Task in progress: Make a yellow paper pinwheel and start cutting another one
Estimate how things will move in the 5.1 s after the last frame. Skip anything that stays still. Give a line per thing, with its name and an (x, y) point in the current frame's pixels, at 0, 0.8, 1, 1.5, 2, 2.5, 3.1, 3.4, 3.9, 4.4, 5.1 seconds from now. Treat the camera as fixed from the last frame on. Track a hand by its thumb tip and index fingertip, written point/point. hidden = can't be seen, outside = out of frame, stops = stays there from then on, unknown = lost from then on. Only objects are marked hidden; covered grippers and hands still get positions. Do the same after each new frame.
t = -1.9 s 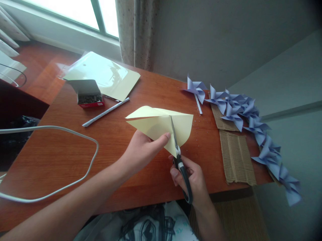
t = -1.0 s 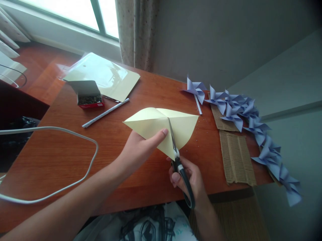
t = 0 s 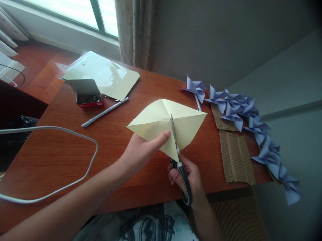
yellow paper square: (167, 122) (167, 120) (167, 120) (157, 124) (166, 125) (181, 149) (175, 109) (175, 113) (174, 115) (178, 116) (174, 118)
black and white scissors: (179, 159) (178, 158) (178, 159) (179, 161) (208, 145) (216, 132) (218, 133) (213, 135) (212, 136) (215, 139) (208, 136)
left hand: (173, 132)/(170, 126) (174, 131)/(170, 125) (174, 131)/(170, 126) (162, 121)/(161, 119) (170, 129)/(168, 121) (183, 153)/(181, 144) (187, 148)/(186, 146) (178, 140)/(173, 140) (181, 144)/(177, 141) (180, 141)/(177, 144) (178, 139)/(174, 141)
right hand: (170, 170)/(166, 161) (167, 170)/(165, 160) (168, 170)/(166, 159) (175, 178)/(170, 161) (205, 154)/(196, 148) (206, 145)/(201, 134) (195, 135)/(201, 130) (190, 137)/(197, 132) (191, 139)/(198, 132) (192, 140)/(200, 134) (188, 140)/(194, 133)

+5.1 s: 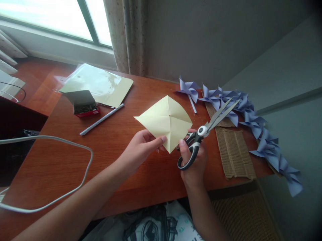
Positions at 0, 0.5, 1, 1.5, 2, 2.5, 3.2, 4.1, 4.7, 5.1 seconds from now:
yellow paper square: (167, 120) (152, 106) (148, 107) (147, 109) (147, 110) (147, 110) (147, 110) (146, 110) (142, 110) (144, 110)
black and white scissors: (200, 135) (189, 145) (174, 161) (173, 159) stops
left hand: (171, 139)/(168, 142) (160, 127)/(158, 133) (161, 129)/(159, 134) (164, 132)/(161, 135) (165, 133)/(162, 137) stops
right hand: (181, 140)/(188, 132) (184, 157)/(178, 147) (175, 178)/(165, 166) (171, 176)/(165, 161) stops

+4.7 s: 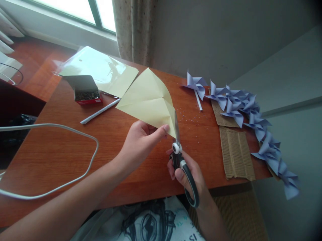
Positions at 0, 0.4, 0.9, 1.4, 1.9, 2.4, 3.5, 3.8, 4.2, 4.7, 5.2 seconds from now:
yellow paper square: (150, 101) (151, 101) (151, 102) (152, 102) (152, 102) (151, 101) (151, 95) (151, 95) (152, 95) (150, 100) (152, 102)
left hand: (173, 127)/(169, 132) (175, 128)/(171, 133) (175, 128)/(172, 133) (173, 128)/(170, 133) (174, 127)/(170, 133) (174, 127)/(170, 131) (171, 127)/(167, 132) (171, 127)/(168, 132) (170, 127)/(167, 133) (167, 122)/(165, 122) (168, 127)/(168, 123)

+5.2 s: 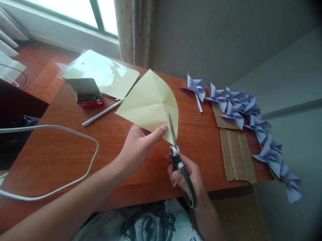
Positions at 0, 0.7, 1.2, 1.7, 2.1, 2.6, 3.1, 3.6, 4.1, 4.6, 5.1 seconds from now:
yellow paper square: (153, 104) (155, 106) (154, 107) (155, 105) (154, 102) (151, 102) (157, 106) (157, 106) (154, 107) (159, 109) (162, 112)
left hand: (168, 129)/(168, 125) (168, 130)/(168, 126) (168, 129)/(168, 126) (169, 129)/(168, 126) (167, 130)/(167, 129) (164, 124)/(164, 120) (164, 124)/(164, 115) (163, 124)/(164, 111) (163, 124)/(164, 116) (166, 127)/(168, 116) (168, 126)/(173, 123)
right hand: (172, 173)/(166, 159) (170, 170)/(165, 158) (168, 170)/(165, 159) (167, 170)/(164, 160) (166, 168)/(163, 160) (165, 171)/(164, 161) (165, 170)/(164, 160) (165, 169)/(164, 160) (169, 173)/(165, 161) (168, 166)/(163, 156) (167, 163)/(165, 156)

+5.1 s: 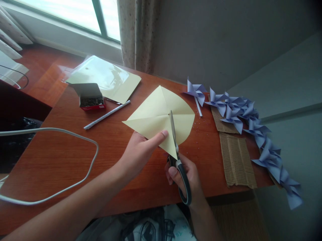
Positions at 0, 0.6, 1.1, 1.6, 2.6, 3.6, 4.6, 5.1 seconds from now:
yellow paper square: (163, 117) (161, 116) (161, 115) (160, 113) (139, 98) (185, 122) (156, 108) (159, 114)
black and white scissors: (178, 156) (177, 155) (176, 154) (176, 155) (186, 158) (223, 132) (193, 157) (177, 161)
left hand: (170, 131)/(174, 128) (168, 131)/(170, 138) (168, 130)/(170, 135) (168, 131)/(172, 131) (151, 114)/(150, 99) (163, 139)/(171, 128) (163, 125)/(162, 130) (167, 127)/(165, 134)
right hand: (168, 168)/(165, 160) (167, 166)/(164, 163) (166, 166)/(161, 160) (167, 166)/(162, 160) (181, 178)/(176, 159) (199, 136)/(203, 129) (186, 171)/(182, 156) (172, 179)/(169, 162)

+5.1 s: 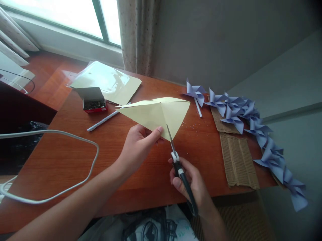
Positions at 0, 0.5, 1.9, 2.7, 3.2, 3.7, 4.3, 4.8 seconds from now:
left hand: (166, 128)/(164, 135) (168, 130)/(167, 138) (168, 131)/(168, 139) (170, 132)/(167, 140) stops

